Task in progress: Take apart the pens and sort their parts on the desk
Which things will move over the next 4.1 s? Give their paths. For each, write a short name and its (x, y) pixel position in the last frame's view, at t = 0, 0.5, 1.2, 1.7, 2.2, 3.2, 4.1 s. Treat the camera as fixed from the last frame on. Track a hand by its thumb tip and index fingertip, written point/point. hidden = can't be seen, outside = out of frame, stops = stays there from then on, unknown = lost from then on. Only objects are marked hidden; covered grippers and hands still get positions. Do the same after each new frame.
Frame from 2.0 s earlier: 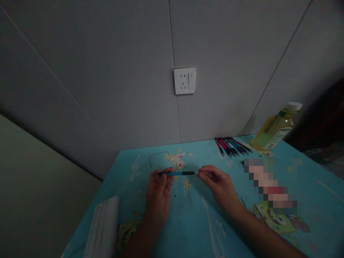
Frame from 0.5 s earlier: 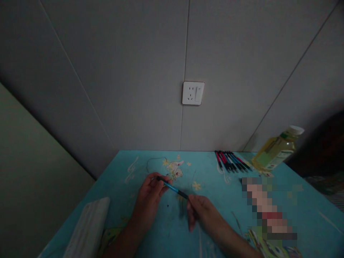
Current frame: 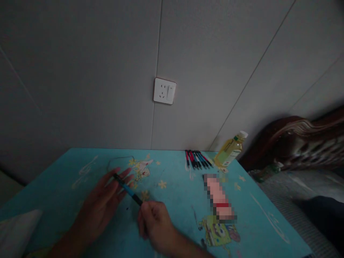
blue pen: (128, 190) (121, 203) (185, 157) (178, 158) stops
red pen: (188, 158) (188, 158) (188, 158) (188, 158) (188, 158) (188, 158) (173, 163)
black pen grip section: (138, 200) (125, 214) hidden hidden hidden hidden hidden
left hand: (117, 181)/(118, 172) (118, 181)/(124, 176) (136, 196)/(131, 208) (136, 201)/(130, 211) (142, 206)/(136, 216) (143, 207)/(136, 216) (140, 200)/(147, 192)
right hand: (143, 203)/(140, 223) (134, 214)/(131, 236) (186, 166)/(188, 171) (162, 187)/(164, 197) (154, 195)/(159, 203) (177, 174)/(180, 177) (184, 171)/(184, 172)

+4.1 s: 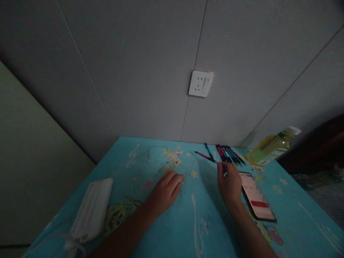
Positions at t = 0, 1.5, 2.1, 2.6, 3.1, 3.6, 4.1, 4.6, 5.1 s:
red pen: (205, 157) (179, 186) (182, 191) (181, 188) (181, 189) (180, 187) (181, 187) (171, 177) (178, 186)
black pen grip section: (214, 161) (183, 186) (186, 190) (185, 187) (184, 188) (184, 186) (184, 186) (176, 175) (182, 185)
left hand: (180, 185)/(185, 179) (179, 189)/(182, 185) (182, 193)/(186, 188) (179, 192)/(185, 186) (181, 193)/(184, 188) (180, 190)/(184, 185) (181, 190)/(185, 185) (172, 181)/(175, 174) (177, 188)/(181, 184)
right hand: (219, 166)/(218, 166) (189, 190)/(186, 188) (189, 184)/(191, 194) (188, 190)/(188, 195) (188, 188)/(185, 192) (189, 186)/(185, 186) (189, 185)/(187, 190) (204, 176)/(202, 176) (194, 182)/(192, 178)

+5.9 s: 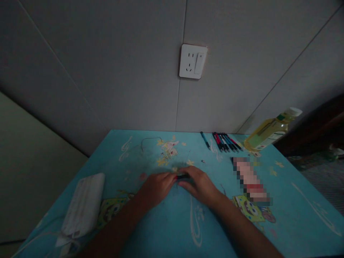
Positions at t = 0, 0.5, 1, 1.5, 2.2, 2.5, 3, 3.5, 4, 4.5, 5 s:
red pen: (176, 178) (174, 180) (175, 180) (174, 174) (167, 170) (171, 172) (171, 171) (172, 174) (176, 169) stops
black pen grip section: (183, 176) (182, 178) (183, 176) (185, 173) (190, 162) (182, 166) (172, 177) (172, 169) (177, 163) (179, 165) (179, 165)
thin white pen refill: hidden hidden hidden hidden (172, 168) (179, 171) (178, 169) (180, 172) (183, 167) stops
left hand: (175, 180)/(176, 180) (174, 181)/(173, 180) (174, 182)/(175, 181) (172, 179)/(178, 171) (166, 174)/(170, 171) (168, 176)/(173, 172) (170, 176)/(171, 175) (172, 179)/(175, 174) (177, 172)/(180, 168) (176, 173)/(179, 171) (173, 172)/(177, 169)
right hand: (182, 181)/(180, 175) (181, 179)/(182, 176) (180, 181)/(178, 179) (185, 176)/(183, 173) (192, 166)/(188, 159) (185, 173)/(182, 165) (192, 166)/(192, 165) (203, 162)/(201, 160) (206, 159)/(202, 157) (204, 162)/(201, 157) (190, 169)/(188, 169)

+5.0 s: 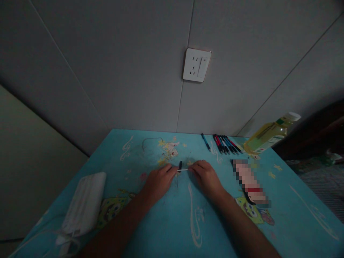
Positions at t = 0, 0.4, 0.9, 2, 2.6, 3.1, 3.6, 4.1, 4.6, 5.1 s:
blue pen: (206, 142) (206, 142) (206, 142) (206, 142) (206, 142) (206, 142) (206, 141) (176, 170) (180, 179) (176, 180)
red pen: (176, 171) (169, 157) (179, 166) (183, 172) (166, 159) (159, 157) (153, 155) (153, 161) stops
black pen grip section: hidden hidden hidden hidden hidden hidden hidden (186, 170) (188, 177) (186, 178)
thin white pen refill: (184, 170) (187, 162) (185, 164) stops
left hand: (174, 173)/(178, 170) (165, 165)/(171, 157) (174, 166)/(177, 164) (185, 183)/(186, 173) (167, 164)/(167, 158) (155, 161)/(152, 150) (155, 164)/(154, 154) (174, 174)/(175, 167) (178, 182)/(173, 189) (174, 181)/(169, 183)
right hand: (191, 170)/(189, 170) (192, 170)/(190, 168) (190, 171)/(188, 166) (194, 170)/(192, 168) (189, 170)/(187, 168) (189, 169)/(187, 168) (212, 149)/(211, 150) (194, 171)/(187, 170) (196, 175)/(194, 179) (193, 179)/(189, 178)

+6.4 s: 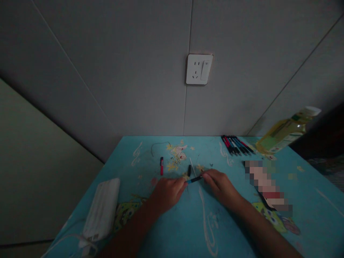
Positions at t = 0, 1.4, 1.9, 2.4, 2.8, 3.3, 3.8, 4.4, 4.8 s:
blue pen: (188, 182) (183, 177) (183, 177) (186, 178) (182, 182) (186, 189) (190, 183) (189, 185) (185, 185)
black pen grip section: (196, 179) (191, 171) (191, 171) (193, 174) (191, 179) (194, 187) (195, 181) stops
small dark pen tip: (202, 176) (209, 169) hidden hidden hidden (211, 166) stops
left hand: (185, 185)/(182, 188) (183, 175)/(182, 188) (182, 174)/(182, 187) (184, 176)/(183, 188) (186, 184)/(182, 185) (188, 188)/(181, 198) (190, 186)/(190, 181) (189, 186)/(189, 191) (189, 187)/(185, 186)
right hand: (204, 178)/(200, 179) (215, 171)/(211, 171) (221, 171)/(218, 171) (217, 169)/(217, 167) (208, 174)/(204, 168) (196, 191)/(195, 191) (197, 183)/(198, 186) (198, 187)/(193, 183) (195, 187)/(194, 184)

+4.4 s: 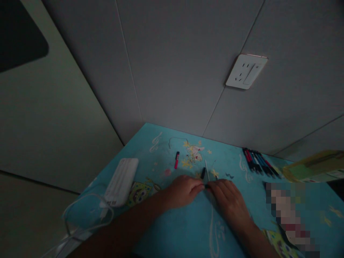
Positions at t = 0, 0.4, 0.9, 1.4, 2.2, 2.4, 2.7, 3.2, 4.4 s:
blue pen: (203, 186) (197, 185) (200, 187) (199, 186) (196, 180) (198, 179) hidden hidden hidden
black pen grip section: (207, 186) (207, 186) (206, 187) (208, 188) (212, 181) (216, 180) (226, 178) (199, 169) (197, 170)
left hand: (203, 188)/(201, 192) (202, 189)/(196, 186) (202, 191)/(197, 188) (201, 190)/(197, 187) (198, 183)/(205, 175) (193, 181)/(204, 176) (190, 174)/(196, 168) (187, 170)/(192, 165) (192, 173)/(196, 170)
right hand: (211, 192)/(206, 186) (208, 190)/(207, 187) (207, 192)/(204, 189) (207, 191)/(205, 184) (217, 185)/(212, 182) (220, 184)/(217, 178) (225, 180)/(223, 177) (198, 177)/(197, 169) (224, 178)/(221, 176)

